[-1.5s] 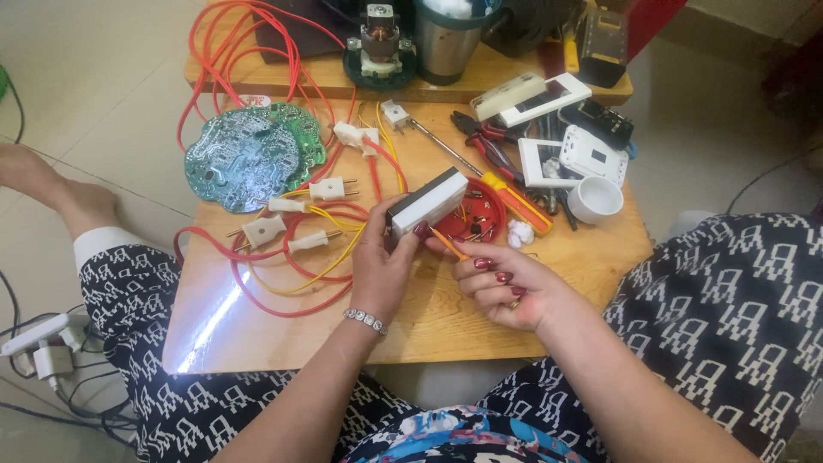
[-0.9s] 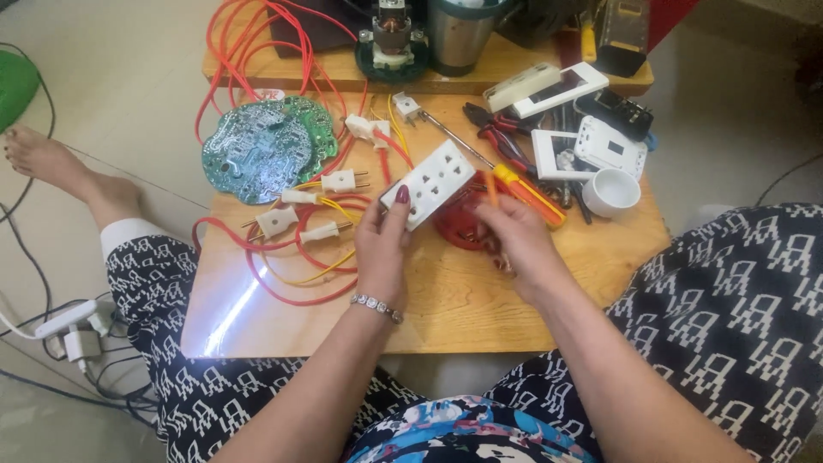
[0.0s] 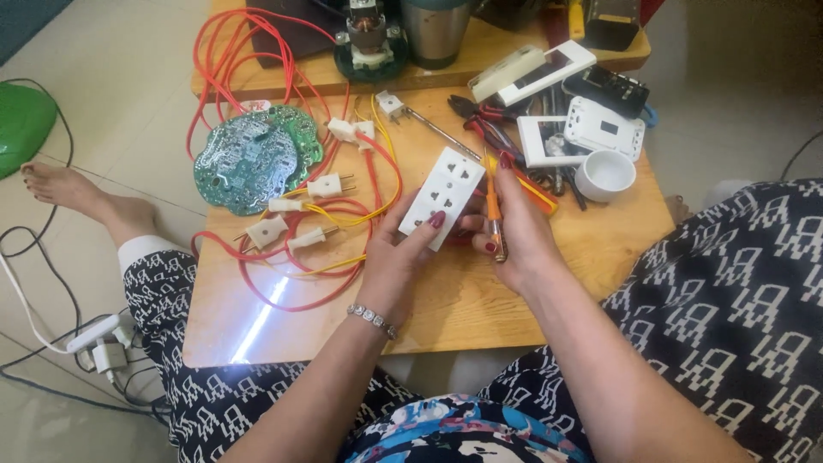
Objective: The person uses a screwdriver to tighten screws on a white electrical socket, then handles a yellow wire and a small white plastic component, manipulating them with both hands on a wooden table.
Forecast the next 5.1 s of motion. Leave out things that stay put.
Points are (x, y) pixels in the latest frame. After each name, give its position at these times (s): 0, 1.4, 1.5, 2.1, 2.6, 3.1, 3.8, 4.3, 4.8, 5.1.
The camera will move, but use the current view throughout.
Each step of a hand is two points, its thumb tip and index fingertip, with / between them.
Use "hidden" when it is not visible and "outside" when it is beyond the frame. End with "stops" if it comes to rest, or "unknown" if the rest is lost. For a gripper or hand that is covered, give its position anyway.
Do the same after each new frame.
white and black socket block: (442, 197) (471, 182) (474, 182) (428, 204) (343, 167) (354, 167) (358, 178) stops
small orange screwdriver: (495, 212) (500, 240) (502, 239) (482, 220) (481, 186) (476, 181) (461, 200) (508, 176) (459, 210) (467, 190)
loose yellow wire: (390, 148) (390, 148) (390, 148) (390, 148) (390, 148) (390, 148) (433, 210) (471, 216) (428, 243) (408, 227)
yellow cord with white plug: (321, 269) (356, 227) (352, 230) (315, 283) stops
left hand: (445, 213)/(420, 189) (416, 213)/(418, 202) (420, 210)/(424, 199) (448, 239)/(416, 178) (358, 186)/(327, 154) (381, 220)/(383, 201) (440, 251)/(416, 258) (448, 259)/(427, 256) (432, 193)/(429, 188) (387, 198)/(397, 189)
right hand: (502, 158)/(475, 179) (489, 145)/(474, 168) (500, 145)/(483, 169) (477, 167)/(456, 181) (469, 179)/(458, 185) (464, 182)/(455, 186) (444, 202)/(440, 211) (484, 162)/(481, 169) (425, 221)/(434, 212) (456, 203)/(451, 197)

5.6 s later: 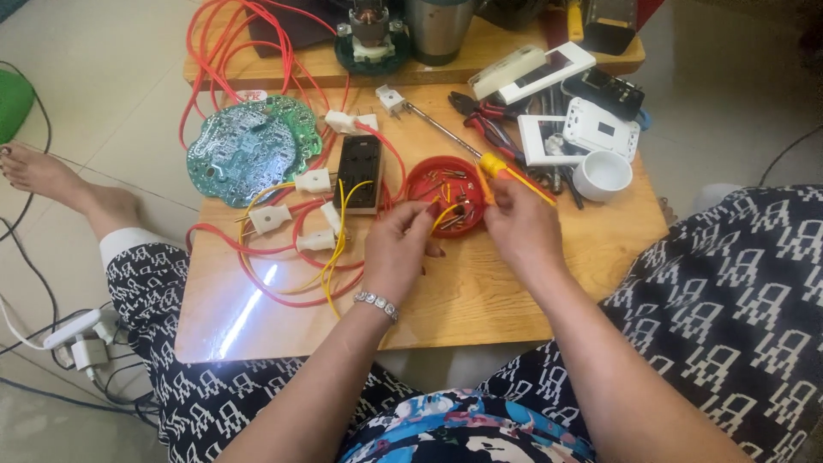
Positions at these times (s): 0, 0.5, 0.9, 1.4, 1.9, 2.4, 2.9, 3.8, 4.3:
loose yellow wire: (437, 223) (425, 221) (423, 227) (430, 218) (422, 223) (425, 224) (414, 211) (407, 209) (415, 215)
left hand: (434, 211)/(440, 210) (416, 212)/(419, 207) (415, 220)/(421, 212) (425, 221)/(432, 214) (416, 223)/(422, 217) (423, 224)/(426, 215) (404, 207)/(406, 204) (433, 227)/(433, 216) (435, 226)/(438, 216)
right hand: (491, 213)/(491, 187) (473, 192)/(457, 175) (455, 216)/(450, 204) (462, 208)/(466, 226) (456, 212)/(446, 188) (463, 209)/(459, 224) (452, 221)/(447, 213) (451, 212)/(453, 231) (459, 209)/(463, 228)

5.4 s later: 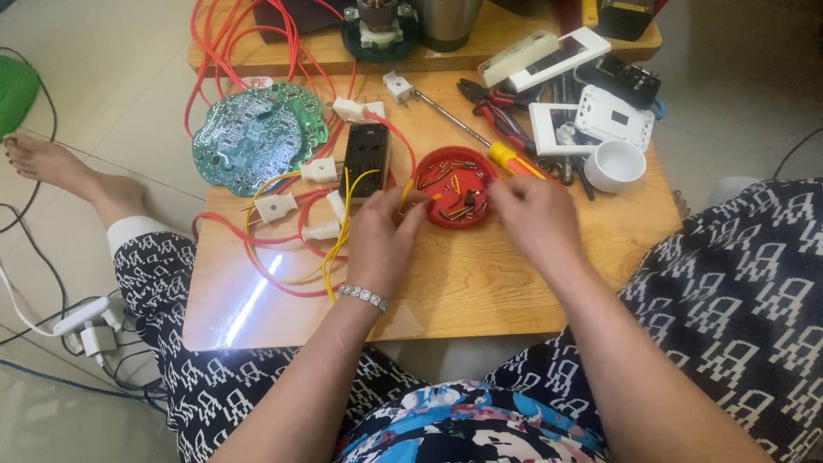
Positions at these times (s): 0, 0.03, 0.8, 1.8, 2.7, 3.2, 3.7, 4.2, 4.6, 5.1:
small orange screwdriver: hidden hidden (495, 183) (484, 179) (489, 192) (473, 189) (468, 189) (477, 187) (484, 186) (484, 186)
loose yellow wire: (409, 197) (404, 197) (435, 199) (447, 215) (417, 205) (424, 205) (402, 181) stops
cream socket cover: (518, 57) (518, 57) (518, 57) (518, 57) (518, 57) (518, 57) (518, 57) (518, 57) (467, 121) (463, 112)
black socket base with contacts: (620, 80) (620, 80) (620, 80) (620, 80) (620, 80) (620, 80) (620, 80) (620, 80) (576, 139) (593, 135)
white switch back plate: (615, 118) (615, 118) (615, 118) (615, 118) (615, 118) (615, 118) (615, 118) (615, 118) (549, 183) (579, 191)
left hand: (425, 211)/(428, 201) (422, 210)/(425, 200) (448, 209)/(451, 202) (462, 229)/(463, 223) (425, 209)/(426, 191) (434, 214)/(435, 195) (424, 218)/(419, 171) (487, 235)/(504, 203) (448, 184)/(441, 150) (461, 145)/(436, 96)
right hand: (492, 194)/(490, 213) (494, 198)/(492, 220) (490, 205)/(484, 206) (487, 198)/(494, 215) (501, 210)/(509, 196) (500, 205)/(505, 191) (495, 195)/(495, 190) (510, 167)/(506, 162) (567, 150)/(591, 132) (575, 164)/(627, 130)

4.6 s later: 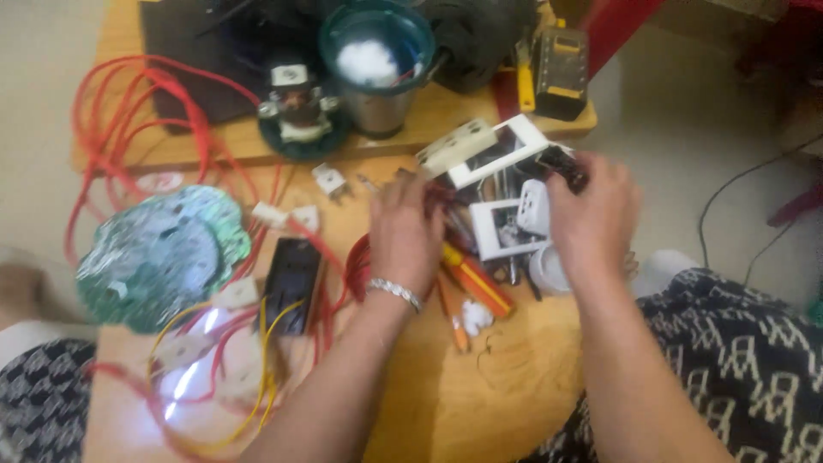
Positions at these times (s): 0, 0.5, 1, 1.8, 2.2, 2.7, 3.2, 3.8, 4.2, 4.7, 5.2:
cream socket cover: (455, 148) (452, 139) (444, 148) (448, 226) (465, 239) (486, 248) (450, 225) (444, 233) (464, 242) stops
black socket base with contacts: (561, 167) (579, 166) (554, 166) (549, 157) (529, 156) (527, 154) (523, 155) stops
white cotton wad: (476, 316) (476, 316) (476, 316) (476, 316) (476, 316) (476, 316) (476, 316) (492, 241) (443, 241) (435, 238) (433, 243)
white switch back plate: (535, 208) (564, 217) (596, 144) stops
left hand: (439, 212)/(432, 179) (453, 176)/(428, 127) (438, 183)/(410, 147) (465, 255)/(423, 204) (474, 266)/(442, 213) (493, 271)/(460, 223) (456, 250)/(430, 207) (441, 262)/(418, 199) (452, 277)/(430, 221) (454, 273)/(427, 231) (456, 272)/(427, 233)
right hand: (554, 181)/(576, 163) (564, 197)/(611, 163) (566, 188)/(595, 207) (533, 182)/(577, 169) (520, 182)/(557, 163) (523, 177)/(557, 142) (535, 184)/(535, 182) (524, 234)/(526, 225) (488, 224)/(488, 215) (489, 223)/(492, 218) (477, 230)/(482, 227)

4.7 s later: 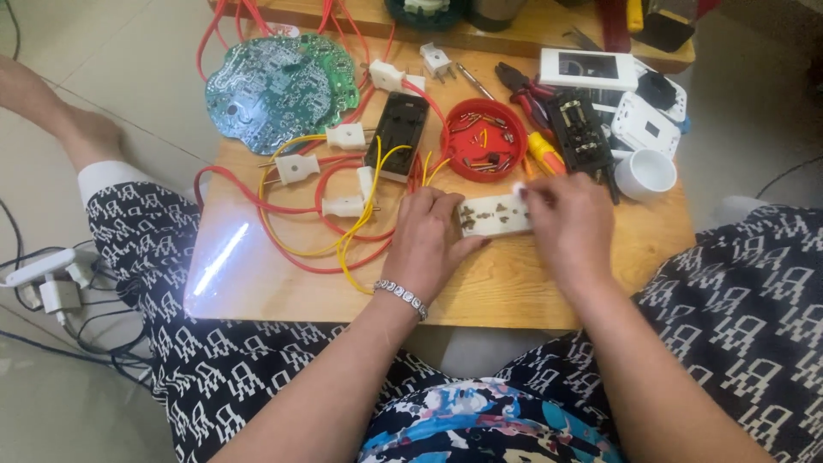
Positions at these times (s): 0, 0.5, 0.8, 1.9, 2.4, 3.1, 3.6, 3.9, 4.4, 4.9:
white cotton wad: (519, 190) (508, 197) (514, 198) (494, 231) (534, 202) (536, 192) (535, 191) (543, 213) (531, 197) (521, 187)
right hand: (526, 199)/(530, 194) (513, 205)/(517, 202) (515, 210)/(518, 208) (506, 242)/(505, 240) (539, 219)/(535, 209) (543, 209)/(538, 199) (541, 206)/(539, 200) (547, 230)/(544, 223) (531, 209)/(537, 202) (521, 200)/(526, 191)

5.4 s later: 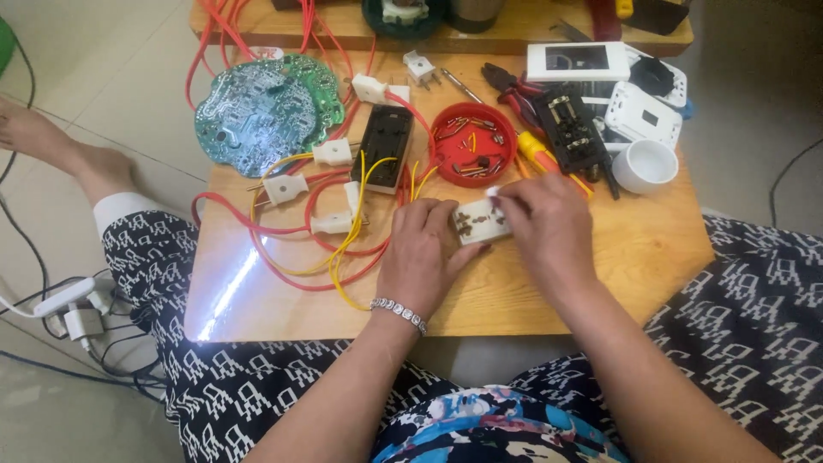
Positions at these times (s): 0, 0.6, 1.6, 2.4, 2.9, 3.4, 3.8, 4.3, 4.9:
white cotton wad: (494, 193) (484, 229) (496, 226) (489, 203) (491, 219) (502, 231) (494, 236) (515, 223) (465, 236)
left hand: (479, 251)/(452, 205) (480, 250)/(453, 204) (479, 254)/(455, 206) (481, 253)/(457, 207) (479, 253)/(456, 206) (476, 249)/(451, 205) (477, 249)/(452, 205) (481, 254)/(455, 204) (463, 246)/(455, 203)
right hand: (500, 205)/(502, 197) (493, 235)/(492, 229) (500, 233)/(506, 229) (493, 211)/(503, 207) (495, 225)/(503, 218) (507, 237)/(516, 233) (502, 242)/(508, 236) (524, 228)/(528, 220) (466, 240)/(469, 228)

